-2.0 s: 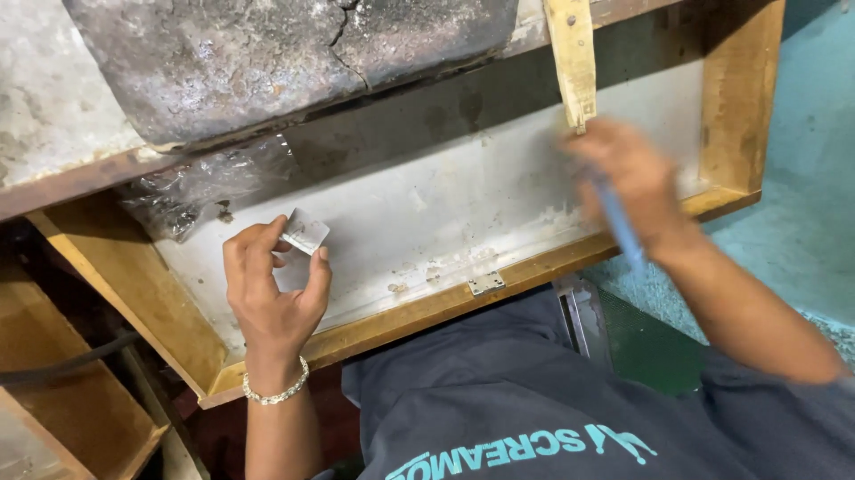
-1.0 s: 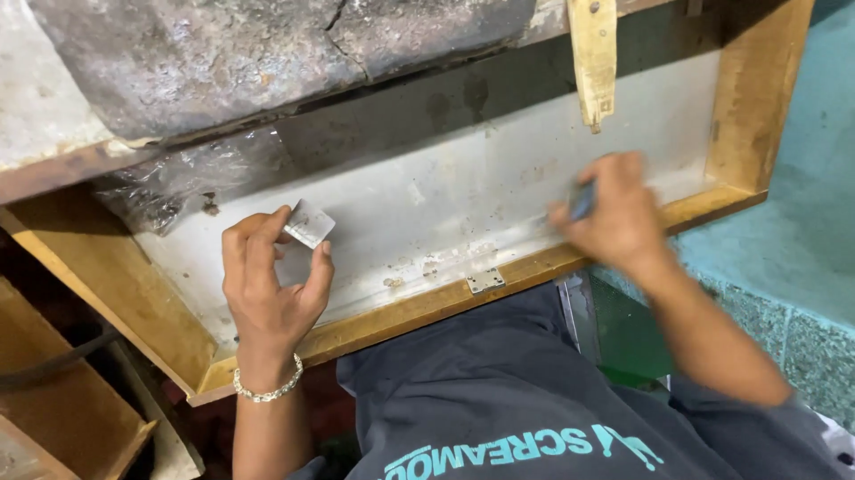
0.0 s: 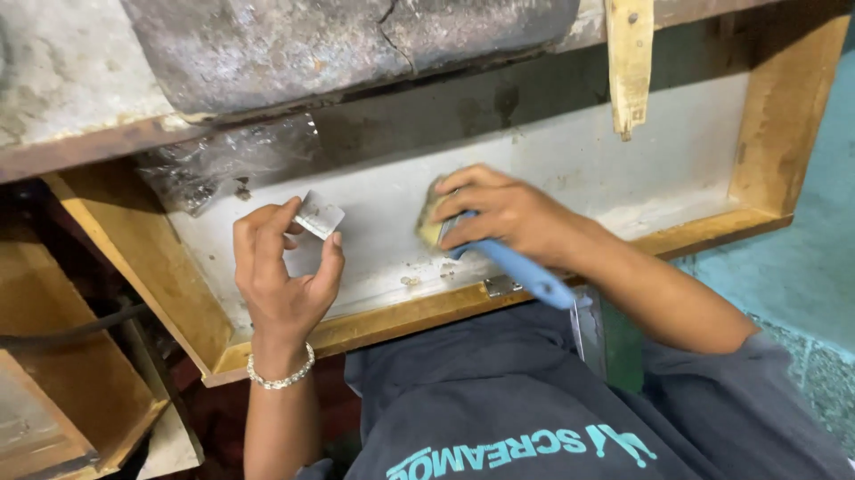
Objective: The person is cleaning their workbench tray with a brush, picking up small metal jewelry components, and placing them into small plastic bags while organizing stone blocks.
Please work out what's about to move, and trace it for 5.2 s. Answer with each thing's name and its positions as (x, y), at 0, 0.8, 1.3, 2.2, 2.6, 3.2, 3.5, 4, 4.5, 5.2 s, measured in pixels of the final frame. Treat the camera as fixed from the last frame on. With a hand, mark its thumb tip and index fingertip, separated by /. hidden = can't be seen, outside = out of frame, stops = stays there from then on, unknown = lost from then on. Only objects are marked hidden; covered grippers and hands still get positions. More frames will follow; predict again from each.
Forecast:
blue-handled paintbrush: (489, 248) (485, 277) (544, 258) (606, 250) (531, 255) (533, 261) (545, 267) (533, 261) (507, 272) (554, 266)
small square metal scoop: (319, 215) (274, 214) (363, 231) (441, 257) (461, 246) (463, 254) (462, 251) (465, 243) (468, 251) (458, 255)
left hand: (330, 233)/(298, 202) (295, 226)/(248, 202) (363, 246)/(345, 215) (436, 269)/(446, 241) (450, 260)/(458, 234) (449, 254)/(460, 233) (449, 255)/(459, 231) (448, 253)/(460, 232) (446, 263)/(458, 249) (441, 266)/(452, 245)
right hand: (458, 248)/(449, 248) (456, 287)/(469, 286) (519, 241)/(512, 236) (600, 249)/(573, 245) (518, 243)/(503, 241) (517, 249)/(507, 250) (523, 251)/(512, 256) (509, 252)/(496, 251) (492, 260)/(481, 259) (523, 262)/(513, 261)

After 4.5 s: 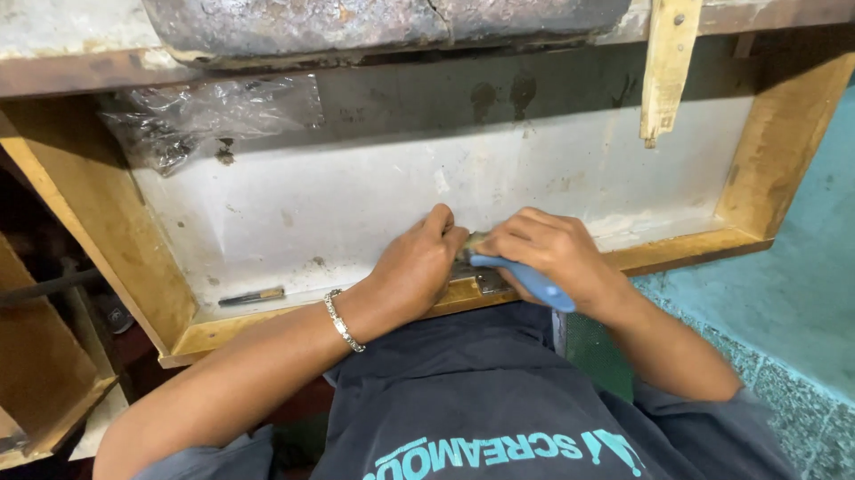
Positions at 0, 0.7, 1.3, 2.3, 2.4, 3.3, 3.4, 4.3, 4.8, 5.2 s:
blue-handled paintbrush: (514, 271) (563, 269) (562, 263) (521, 267) (498, 268) (566, 246) (534, 255) (510, 267) (541, 252) (601, 217)
small square metal scoop: (469, 245) (458, 249) (448, 245) (444, 252) (444, 252) (453, 231) (453, 230) (449, 229) (439, 218) (442, 212)
left hand: (445, 255)/(458, 241) (439, 257)/(452, 237) (430, 255)/(443, 239) (422, 259)/(436, 240) (421, 260)/(437, 240) (441, 251)/(446, 218) (442, 250)/(446, 217) (435, 249)/(443, 219) (426, 239)/(430, 205) (428, 234)/(433, 199)
right hand: (499, 256)/(488, 254) (531, 262)/(521, 260) (538, 260)/(522, 256) (500, 262)/(490, 255) (481, 261)/(473, 254) (544, 234)/(536, 231) (519, 240)/(512, 238) (489, 245)/(483, 244) (519, 229)/(524, 232) (569, 188)/(587, 198)

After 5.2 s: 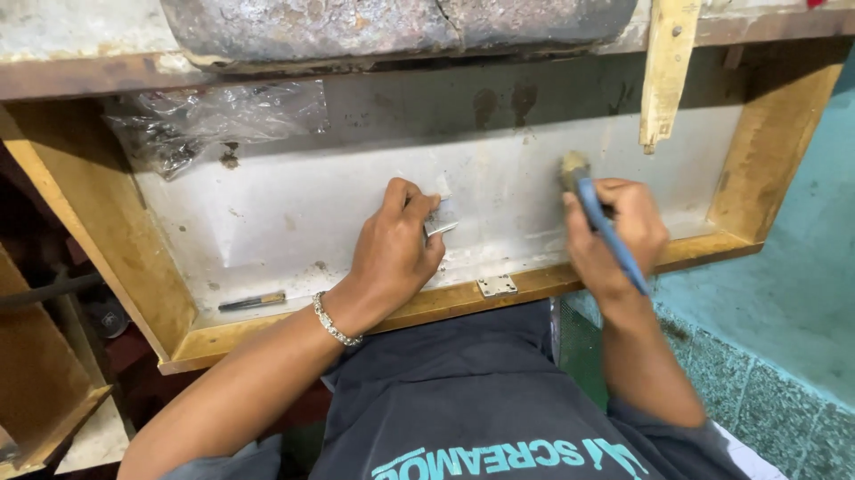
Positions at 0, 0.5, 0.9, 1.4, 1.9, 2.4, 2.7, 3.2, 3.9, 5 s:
blue-handled paintbrush: (598, 220) (570, 219) (532, 245) (620, 230) (631, 234) (607, 229) (649, 221) (666, 209) (588, 213) (564, 272)
small square metal scoop: (442, 215) (442, 211) (441, 205) (420, 178) (397, 162) (390, 155) (387, 154) (392, 157) (386, 154) (387, 149)
left hand: (429, 237)/(433, 202) (433, 232)/(434, 197) (433, 230)/(433, 195) (416, 203)/(406, 160) (397, 190)/(378, 146) (393, 187)/(373, 146) (396, 184)/(374, 147) (400, 185)/(380, 146) (404, 192)/(362, 150) (518, 181)/(528, 158)
right hand: (568, 192)/(585, 201) (541, 195)/(557, 199) (501, 215)/(512, 215) (561, 214)/(594, 208) (578, 212)/(616, 202) (570, 195)/(579, 171) (586, 184)/(612, 171) (597, 192)/(610, 190) (547, 219)/(537, 188) (511, 215)/(532, 216)

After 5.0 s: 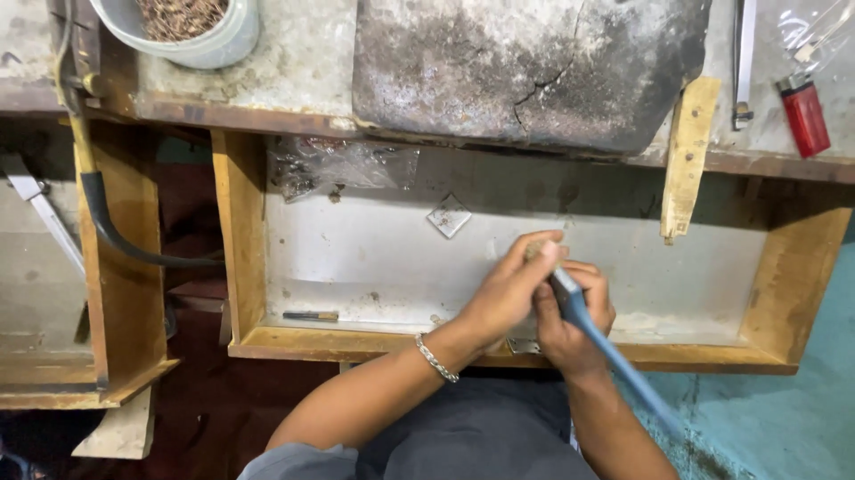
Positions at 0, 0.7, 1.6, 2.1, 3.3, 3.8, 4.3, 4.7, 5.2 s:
blue-handled paintbrush: (581, 317) (548, 318) (584, 311) (574, 311) (564, 292) stops
crumpled clear plastic bag: (342, 167) (342, 167) (352, 175) (352, 171) (340, 198) (360, 209) (355, 211) (365, 213) (364, 211)
left hand: (552, 241)/(562, 231) (511, 248)/(532, 241) (346, 202)/(302, 168) (335, 196)/(298, 170) (343, 199)/(336, 164) (370, 201)/(357, 186) (399, 227)/(397, 199) (400, 234)/(406, 202) (389, 226)/(399, 200)
right hand: (543, 274)/(561, 278) (537, 289)/(536, 269) (621, 292)/(589, 247) (561, 275)/(580, 240) (349, 219)/(350, 193) (390, 230)/(398, 212) (444, 247)/(467, 231) (436, 252)/(464, 224) (448, 246)/(469, 224)

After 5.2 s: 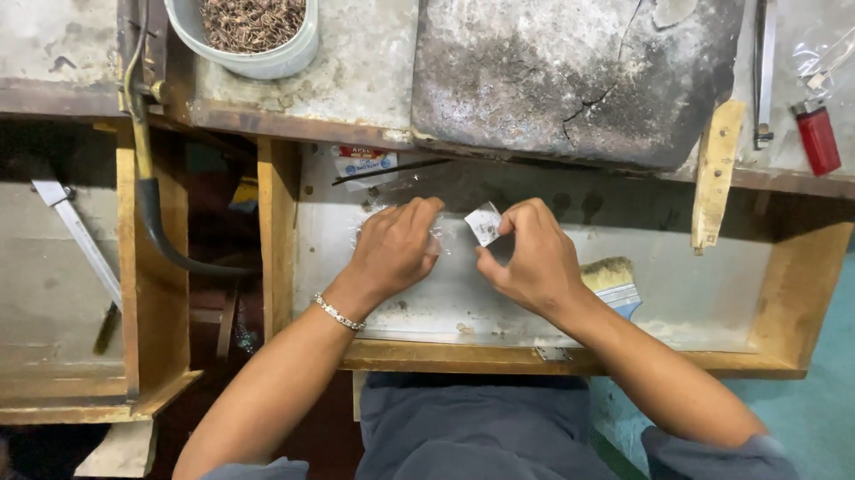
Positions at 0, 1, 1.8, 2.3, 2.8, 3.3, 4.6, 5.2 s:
blue-handled paintbrush: (619, 300) (619, 300) (619, 300) (619, 300) (619, 300) (619, 300) (619, 300) (629, 318)
small square metal scoop: (484, 224) (455, 249) (446, 242) (441, 246) (449, 249) (497, 265) (528, 260) (506, 224)
crumpled clear plastic bag: (398, 220) (395, 195) stops
left hand: (425, 235)/(438, 209) (448, 270)/(453, 227) (456, 261)/(452, 221) (455, 260)/(451, 225) (465, 284)/(454, 222) (489, 258)/(523, 242) (522, 285)/(554, 254) (514, 260)/(531, 201)
right hand: (482, 255)/(505, 234) (474, 267)/(476, 249) (462, 241)/(475, 253) (459, 266)/(462, 262) (462, 249)/(464, 246) (513, 263)/(504, 265) (568, 252)/(553, 239) (662, 324)/(623, 293)

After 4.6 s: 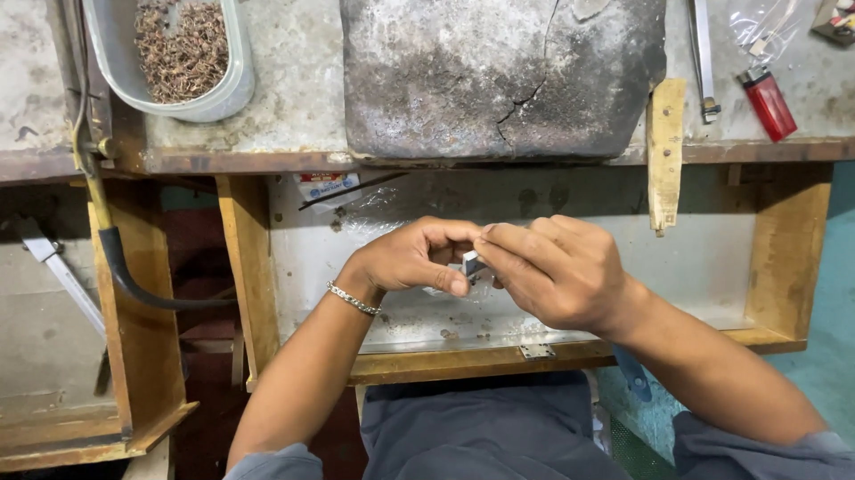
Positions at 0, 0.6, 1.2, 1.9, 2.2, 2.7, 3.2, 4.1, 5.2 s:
blue-handled paintbrush: (628, 363) (599, 309) (627, 281) (551, 268) (563, 281) (563, 269) (551, 277) (529, 262) (542, 266)
small square metal scoop: (473, 264) (452, 231) (466, 235) (467, 253) (470, 251) (465, 246) (467, 249) (457, 247) (457, 246)
left hand: (467, 290)/(500, 256) (458, 266)/(468, 207) (478, 269)/(474, 215) (473, 278)/(486, 226) (477, 281)/(484, 227) (473, 275)/(479, 221) (470, 275)/(479, 225) (466, 278)/(469, 226) (464, 272)/(468, 220)
right hand: (495, 254)/(481, 242) (635, 312)/(592, 285) (594, 283)/(589, 257) (513, 271)/(517, 245) (512, 279)/(514, 253) (525, 271)/(528, 250) (511, 278)/(513, 262) (500, 264)/(501, 251) (507, 274)/(506, 255)

